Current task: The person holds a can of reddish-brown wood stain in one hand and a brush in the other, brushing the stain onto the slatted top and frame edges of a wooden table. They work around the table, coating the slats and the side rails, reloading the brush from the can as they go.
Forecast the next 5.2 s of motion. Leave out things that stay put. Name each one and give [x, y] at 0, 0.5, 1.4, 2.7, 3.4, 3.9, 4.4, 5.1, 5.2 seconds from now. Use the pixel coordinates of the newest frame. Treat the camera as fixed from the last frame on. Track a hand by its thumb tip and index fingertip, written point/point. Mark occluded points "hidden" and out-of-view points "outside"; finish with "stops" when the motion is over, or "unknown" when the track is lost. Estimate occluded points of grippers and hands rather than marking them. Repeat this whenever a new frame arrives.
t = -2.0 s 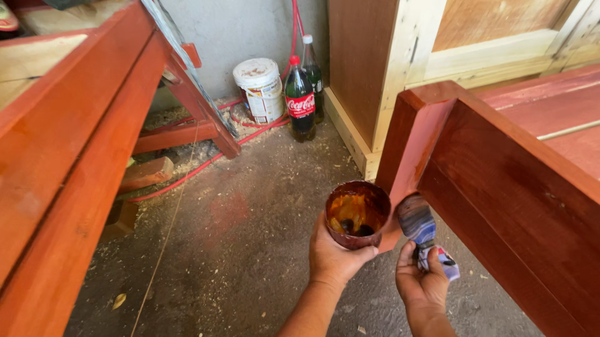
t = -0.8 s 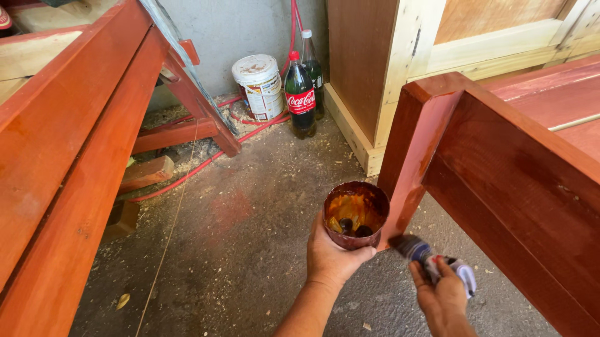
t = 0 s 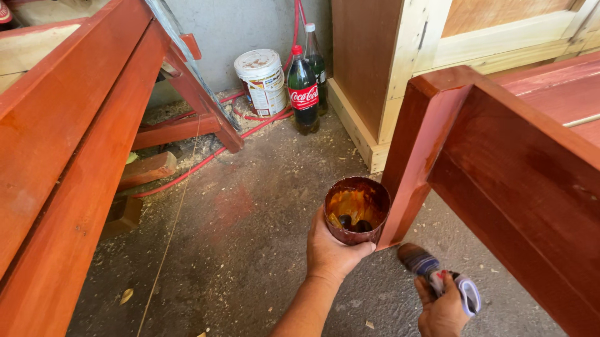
cut plastic bottle cup of wood stain: [356, 211] [359, 212] [351, 201] [348, 181] [341, 192] [351, 203] [337, 210] [342, 206] [346, 207]
blue striped cloth brush: [436, 274] [404, 269] [447, 200] [503, 153] [450, 249] [435, 252] [422, 263] [406, 273] [405, 267]
left hand: [374, 244]/[340, 204] [375, 245]/[340, 206] [370, 239]/[330, 198] [369, 219]/[326, 177] [360, 228]/[320, 189] [367, 237]/[330, 200] [353, 244]/[319, 208] [359, 241]/[324, 205] [361, 242]/[326, 206]
right hand: [447, 272]/[445, 271] [403, 262]/[403, 261] [451, 194]/[446, 191] [481, 168]/[504, 172] [451, 254]/[461, 250] [446, 252]/[441, 248] [422, 254]/[425, 254] [412, 264]/[409, 265] [414, 258]/[409, 261]

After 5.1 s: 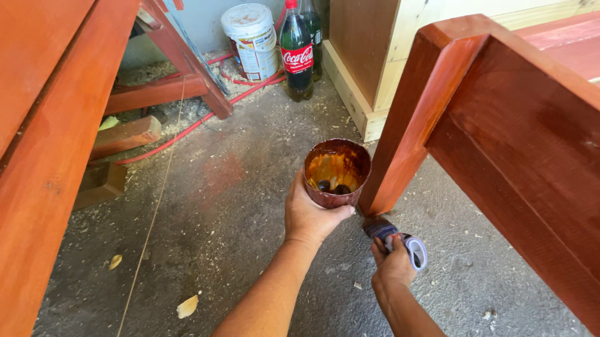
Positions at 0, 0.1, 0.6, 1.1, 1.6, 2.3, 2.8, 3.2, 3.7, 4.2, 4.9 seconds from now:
cut plastic bottle cup of wood stain: [336, 172] [340, 174] [350, 156] [348, 131] [337, 125] [337, 131] [340, 127] [334, 140] [322, 161] [333, 141] [353, 105]
blue striped cloth brush: [395, 240] [394, 234] [418, 191] [500, 114] [502, 132] [423, 199] [532, 109] [437, 206] [410, 243] [438, 182] [523, 127]
left hand: [352, 207]/[318, 171] [354, 209]/[320, 172] [366, 190]/[329, 153] [368, 169]/[328, 130] [358, 161]/[313, 121] [358, 169]/[313, 129] [361, 167]/[316, 124] [352, 174]/[311, 137] [339, 194]/[303, 158] [352, 176]/[314, 139] [371, 142]/[334, 104]
right hand: [401, 231]/[398, 232] [404, 226]/[398, 228] [425, 182]/[418, 180] [522, 93]/[497, 98] [514, 130]/[516, 123] [411, 205]/[431, 202] [538, 110]/[549, 103] [434, 208]/[453, 210] [409, 233]/[411, 231] [446, 169]/[437, 169] [561, 109]/[526, 112]

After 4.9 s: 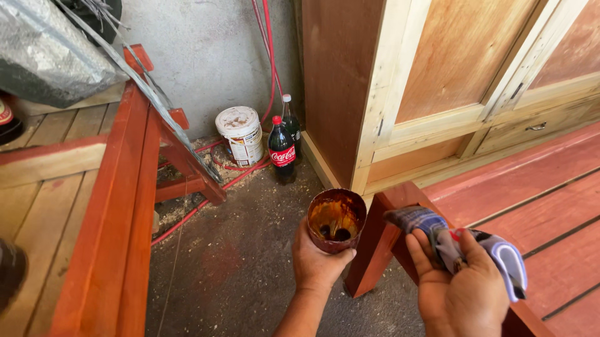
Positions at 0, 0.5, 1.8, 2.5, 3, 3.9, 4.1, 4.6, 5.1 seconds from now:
cut plastic bottle cup of wood stain: [336, 220] [330, 222] [406, 257] [337, 272] [332, 274] [390, 293] [401, 305] [347, 302] [327, 288]
blue striped cloth brush: [453, 245] [465, 203] outside outside outside outside outside outside [397, 330]
left hand: [353, 250]/[321, 220] [354, 252]/[313, 222] [442, 308]/[368, 250] [369, 313]/[303, 271] [368, 308]/[304, 272] outside/[350, 288] outside/[361, 298] outside/[309, 296] [357, 322]/[295, 288]
right hand: [472, 237]/[453, 233] [459, 210]/[463, 200] outside outside outside/[419, 327] outside outside outside [404, 330]/[394, 325]

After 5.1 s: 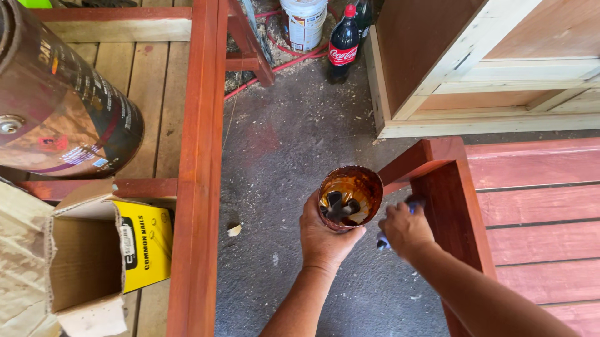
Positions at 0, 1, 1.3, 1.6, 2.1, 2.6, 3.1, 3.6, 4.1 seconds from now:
cut plastic bottle cup of wood stain: [350, 198] [418, 222] [477, 265] outside outside outside outside outside [557, 135]
blue striped cloth brush: [387, 235] [461, 333] outside outside hidden outside outside outside [444, 244]
left hand: [363, 226]/[326, 189] [429, 265]/[391, 204] [493, 315]/[457, 243] outside/[565, 320] outside outside outside [593, 234]/[598, 176] [553, 166]/[559, 116]
right hand: [393, 237]/[386, 231] outside outside outside unknown

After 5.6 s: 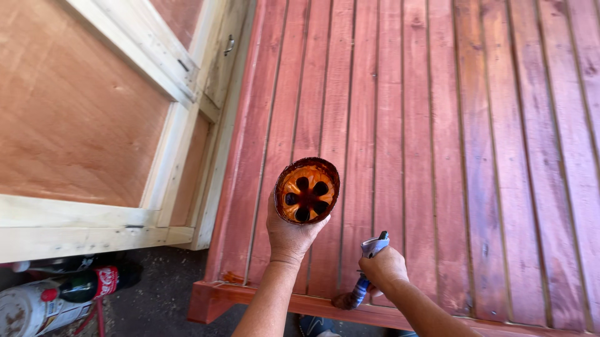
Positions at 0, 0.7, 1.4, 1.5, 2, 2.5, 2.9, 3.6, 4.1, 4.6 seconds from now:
cut plastic bottle cup of wood stain: [307, 191] [393, 191] [385, 188] [375, 185] [311, 170] [301, 169] [295, 169] [284, 164] [277, 161] [289, 166]
blue striped cloth brush: [366, 271] [466, 285] [477, 296] [449, 295] [329, 282] [309, 276] [297, 275] [282, 269] [246, 264] [265, 269]
left hand: [330, 210]/[292, 183] [411, 218]/[373, 182] [403, 214]/[367, 177] [392, 209]/[355, 173] [328, 190]/[295, 156] [315, 192]/[286, 154] [309, 193]/[278, 153] [299, 187]/[270, 148] [292, 183]/[260, 147] [305, 189]/[274, 150]
right hand: [366, 261]/[368, 267] [465, 272]/[472, 277] [475, 300]/[474, 283] [445, 302]/[444, 284] [326, 288]/[329, 274] [300, 285]/[302, 273] [291, 283]/[296, 274] [277, 270]/[284, 264] [236, 257]/[245, 250] [260, 273]/[264, 257]

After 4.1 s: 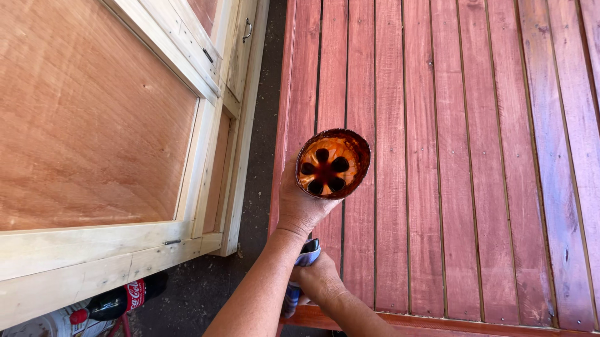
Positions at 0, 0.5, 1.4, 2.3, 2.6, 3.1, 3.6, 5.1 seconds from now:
cut plastic bottle cup of wood stain: [333, 165] [347, 171] [498, 188] [557, 193] [546, 191] [484, 186] [405, 181] [394, 169]
blue striped cloth brush: [297, 277] [315, 280] [486, 286] outside outside [534, 299] [433, 289] [374, 275]
left hand: [351, 189]/[313, 150] [365, 195]/[330, 154] [515, 215]/[482, 167] [575, 222]/[539, 171] [566, 217]/[531, 170] [503, 212]/[470, 167] [422, 204]/[388, 160] [411, 197]/[377, 153]
right hand: [288, 270]/[293, 261] [311, 286]/[310, 266] [488, 293]/[480, 277] outside outside [531, 298]/[531, 290] [429, 284]/[430, 277] [373, 285]/[371, 273]

